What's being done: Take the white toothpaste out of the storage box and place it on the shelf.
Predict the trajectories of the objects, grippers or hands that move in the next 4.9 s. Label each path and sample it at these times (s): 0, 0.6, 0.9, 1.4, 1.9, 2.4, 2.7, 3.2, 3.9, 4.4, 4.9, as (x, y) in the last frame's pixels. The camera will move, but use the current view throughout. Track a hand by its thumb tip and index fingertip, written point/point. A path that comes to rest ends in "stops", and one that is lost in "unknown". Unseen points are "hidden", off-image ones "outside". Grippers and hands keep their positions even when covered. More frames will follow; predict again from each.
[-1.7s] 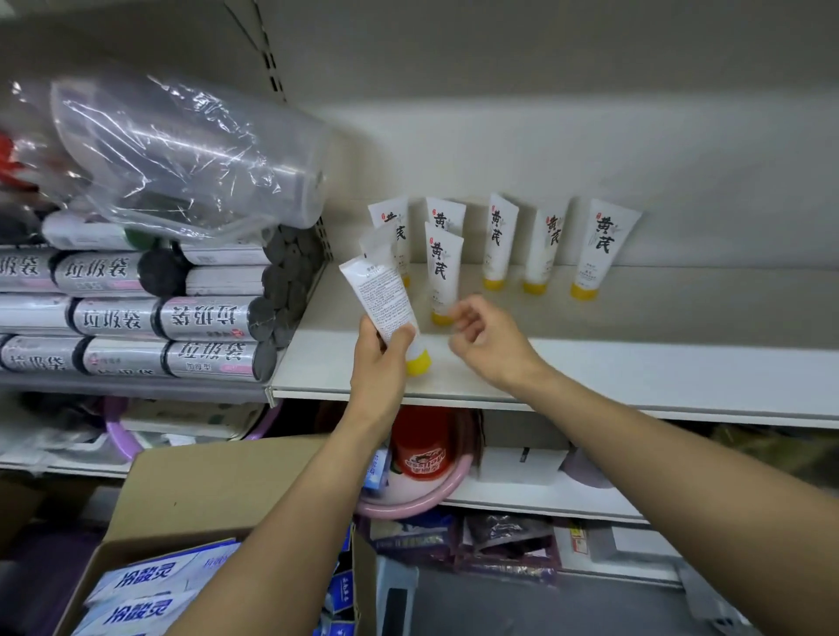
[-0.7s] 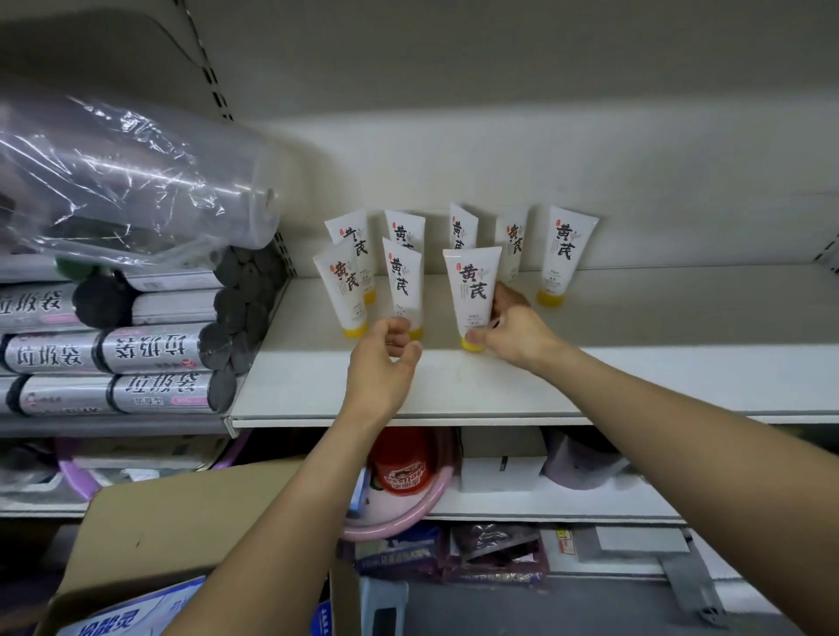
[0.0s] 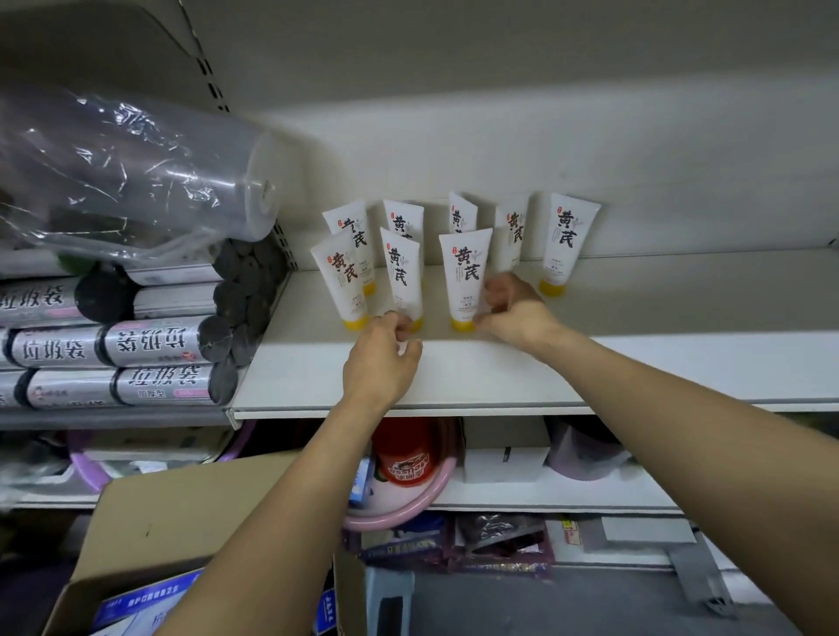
white tube with yellow cap: hidden hidden hidden outside outside outside outside outside outside outside (646, 395)
white tube with yellow cap: hidden hidden hidden outside outside outside outside outside outside outside (576, 362)
left hand: (417, 338)/(413, 325) (697, 468)/(677, 436) outside outside outside outside outside outside outside outside (635, 402)/(581, 377)
right hand: (472, 319)/(483, 290) (829, 498)/(811, 456) outside outside outside outside outside outside outside outside (642, 443)/(644, 420)

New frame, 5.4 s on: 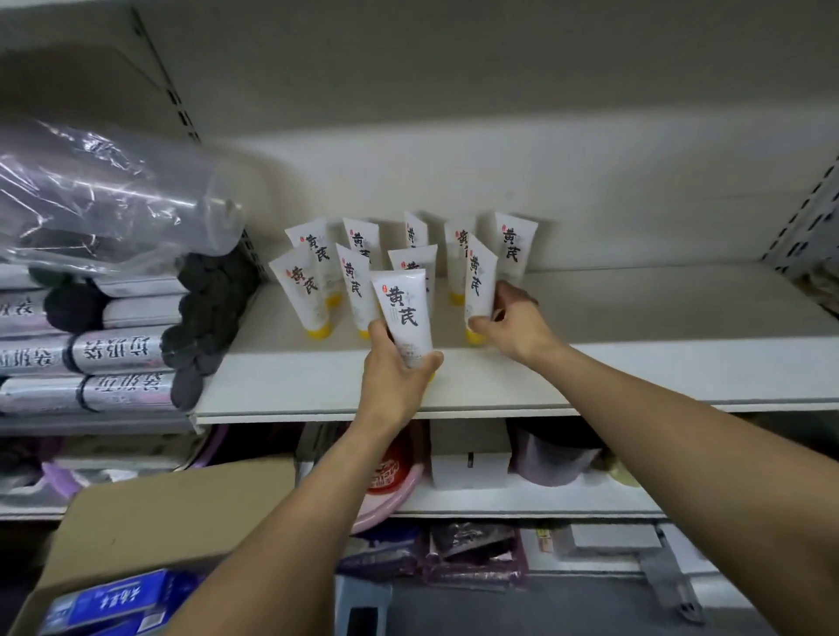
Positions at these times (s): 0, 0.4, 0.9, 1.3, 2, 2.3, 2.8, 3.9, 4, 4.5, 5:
white tube with yellow cap: (406, 319) (401, 312) (427, 313) (512, 308) (525, 288) stops
left hand: (439, 351)/(403, 327) (435, 344)/(398, 325) (462, 354)/(417, 332) (530, 372)/(491, 333) (476, 348)/(468, 341) (491, 359)/(484, 349) (768, 518)/(755, 500) outside outside outside outside
right hand: (471, 320)/(479, 304) (458, 317)/(465, 299) (457, 331)/(463, 334) (488, 358)/(485, 338) (510, 318)/(518, 299) (531, 335)/(550, 306) outside outside outside outside outside

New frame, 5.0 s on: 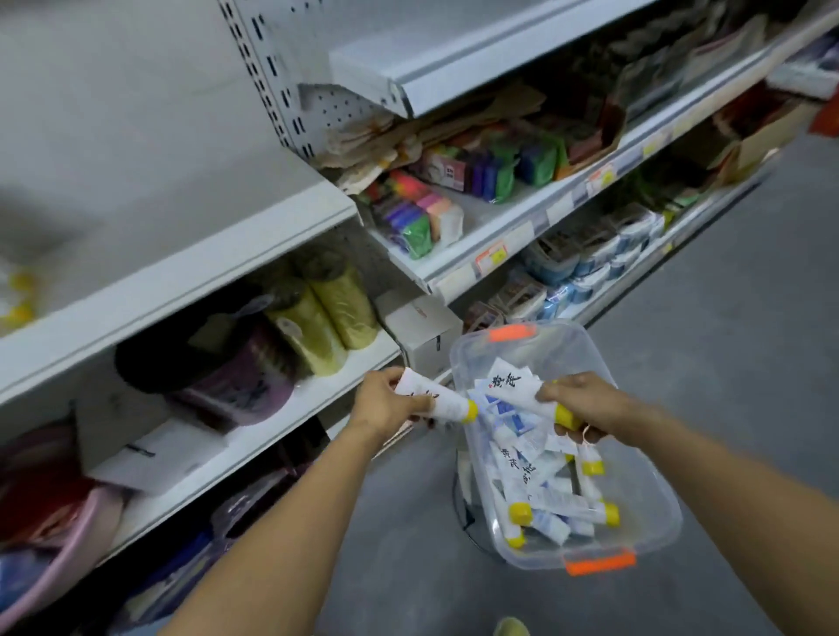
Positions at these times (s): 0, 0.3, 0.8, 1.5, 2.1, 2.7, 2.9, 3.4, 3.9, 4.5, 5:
white tube with yellow cap: (524, 393) (404, 350) (84, 315) outside outside outside stops
white tube with yellow cap: (434, 397) (314, 374) (7, 410) outside outside outside outside outside outside outside outside
left hand: (431, 407)/(424, 391) (314, 359)/(308, 360) outside/(8, 375) outside outside outside outside outside outside (28, 410)/(44, 399) (428, 423)/(428, 418)
right hand: (539, 399)/(548, 410) (421, 357)/(423, 373) (96, 363)/(98, 359) outside outside outside outside outside outside (109, 382)/(117, 357) (519, 430)/(523, 414)

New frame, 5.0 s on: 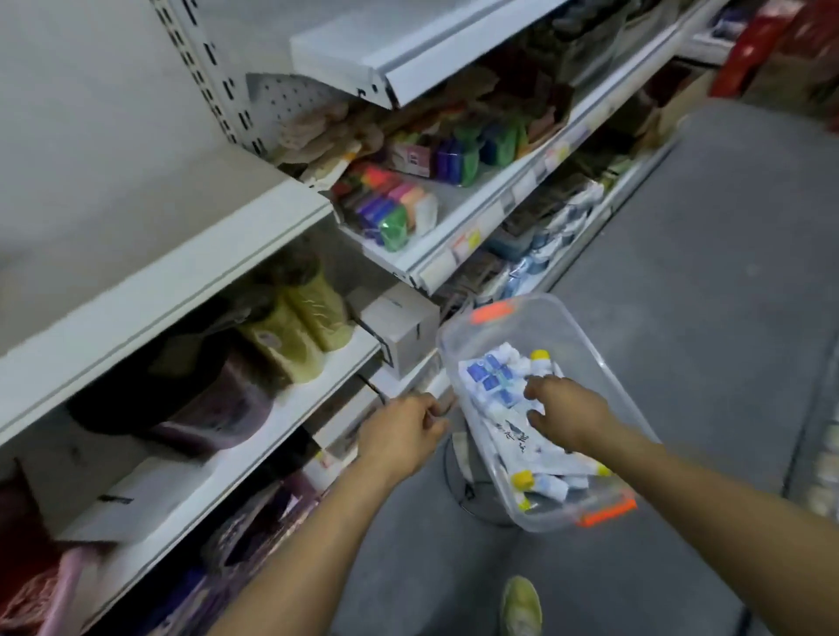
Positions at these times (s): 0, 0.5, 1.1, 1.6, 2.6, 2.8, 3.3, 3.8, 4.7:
white tube with yellow cap: hidden (565, 450) (559, 452) (577, 418) (209, 354) (68, 385) outside outside outside
white tube with yellow cap: hidden (525, 441) (523, 441) (506, 413) (115, 383) outside outside outside outside
left hand: (445, 416)/(442, 412) (535, 439)/(506, 419) (538, 467)/(496, 413) (524, 406)/(514, 408) (130, 394)/(107, 380) outside outside outside outside
right hand: (528, 408)/(527, 391) (583, 456)/(576, 445) (568, 472)/(567, 453) (574, 407)/(574, 427) (249, 369)/(244, 332) (149, 404)/(141, 347) outside outside outside

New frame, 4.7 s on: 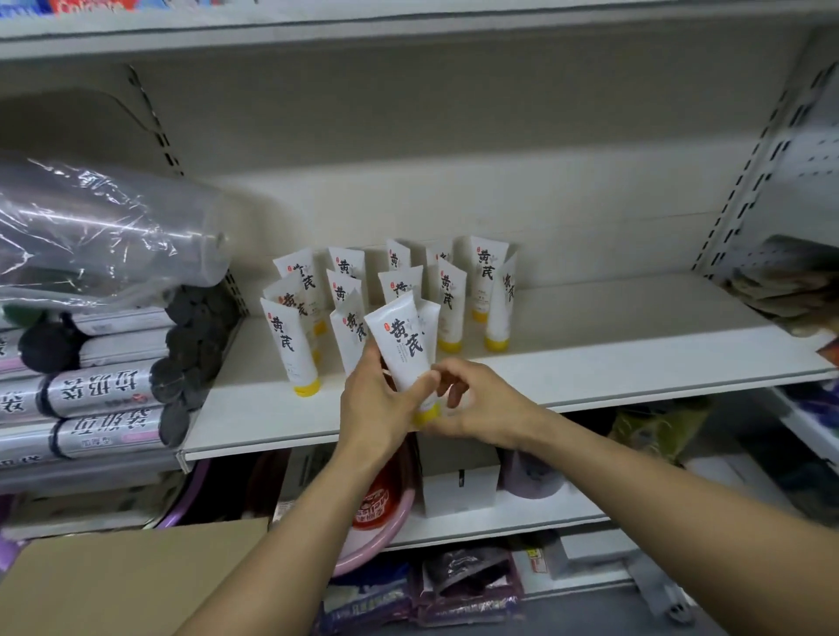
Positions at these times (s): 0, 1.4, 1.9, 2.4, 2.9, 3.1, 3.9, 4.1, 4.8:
white tube with yellow cap: (405, 354) (469, 336) stops
left hand: (436, 375)/(405, 342) (521, 414)/(514, 394) outside outside outside outside outside outside outside
right hand: (422, 429)/(421, 386) (600, 410)/(597, 375) outside outside outside outside outside outside outside

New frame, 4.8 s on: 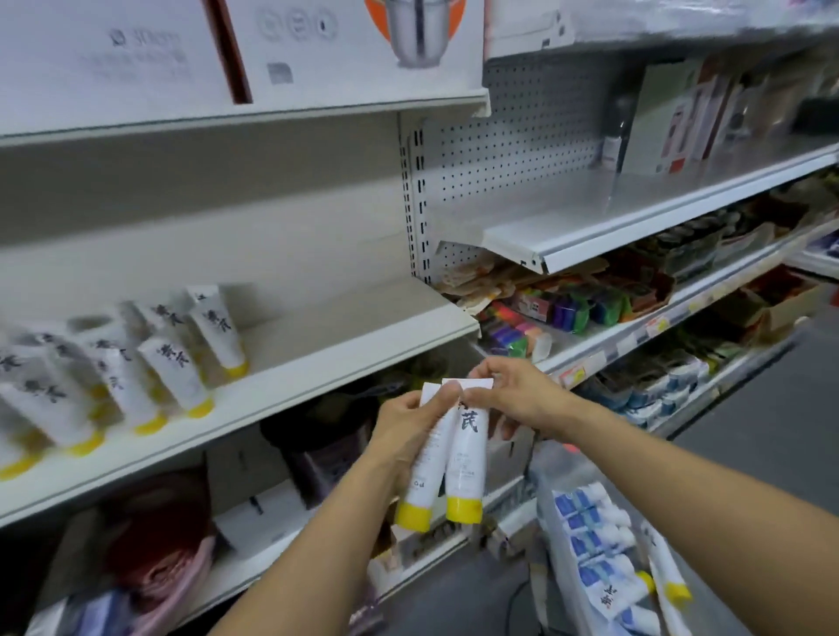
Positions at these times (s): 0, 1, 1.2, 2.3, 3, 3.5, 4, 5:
white tube with yellow cap: (468, 449) (219, 412) (229, 383) (223, 353) stops
white tube with yellow cap: (430, 455) (184, 458) (170, 455) (152, 466) (7, 501) outside outside hidden
left hand: (459, 391)/(457, 406) (172, 379)/(187, 395) (160, 379)/(176, 396) (136, 396)/(157, 410) outside/(24, 426) outside outside (379, 495)/(377, 492)
right hand: (465, 394)/(471, 388) (224, 460)/(236, 420) (231, 428)/(236, 390) (193, 412)/(196, 425) (8, 544)/(12, 537) outside outside (425, 471)/(423, 448)

